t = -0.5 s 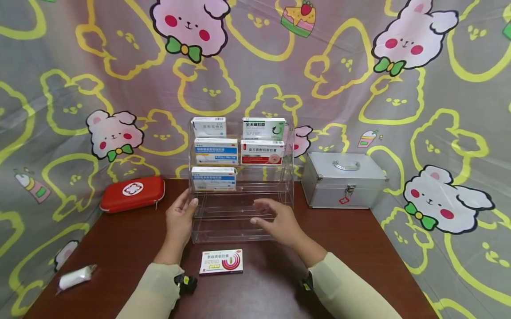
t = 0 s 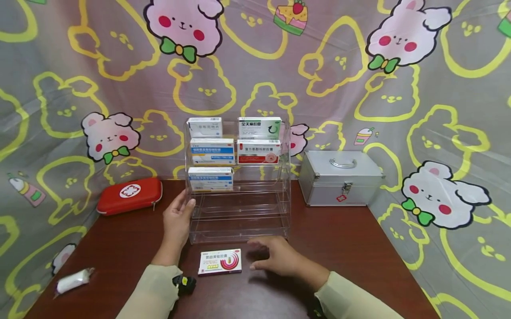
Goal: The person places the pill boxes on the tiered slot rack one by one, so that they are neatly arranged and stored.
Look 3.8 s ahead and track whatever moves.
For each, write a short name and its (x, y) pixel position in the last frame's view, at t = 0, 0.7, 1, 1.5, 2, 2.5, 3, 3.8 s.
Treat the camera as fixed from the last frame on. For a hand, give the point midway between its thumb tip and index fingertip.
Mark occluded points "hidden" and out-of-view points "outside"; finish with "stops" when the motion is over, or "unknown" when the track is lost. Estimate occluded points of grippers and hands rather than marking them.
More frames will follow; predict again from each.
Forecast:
white and red pill box: (220, 261) (220, 261) (220, 261) (232, 263) (251, 263) (263, 226) (263, 173) (259, 176)
right hand: (248, 255) (239, 258) (235, 259) (245, 262) (267, 257) (278, 217) (279, 165) (272, 169)

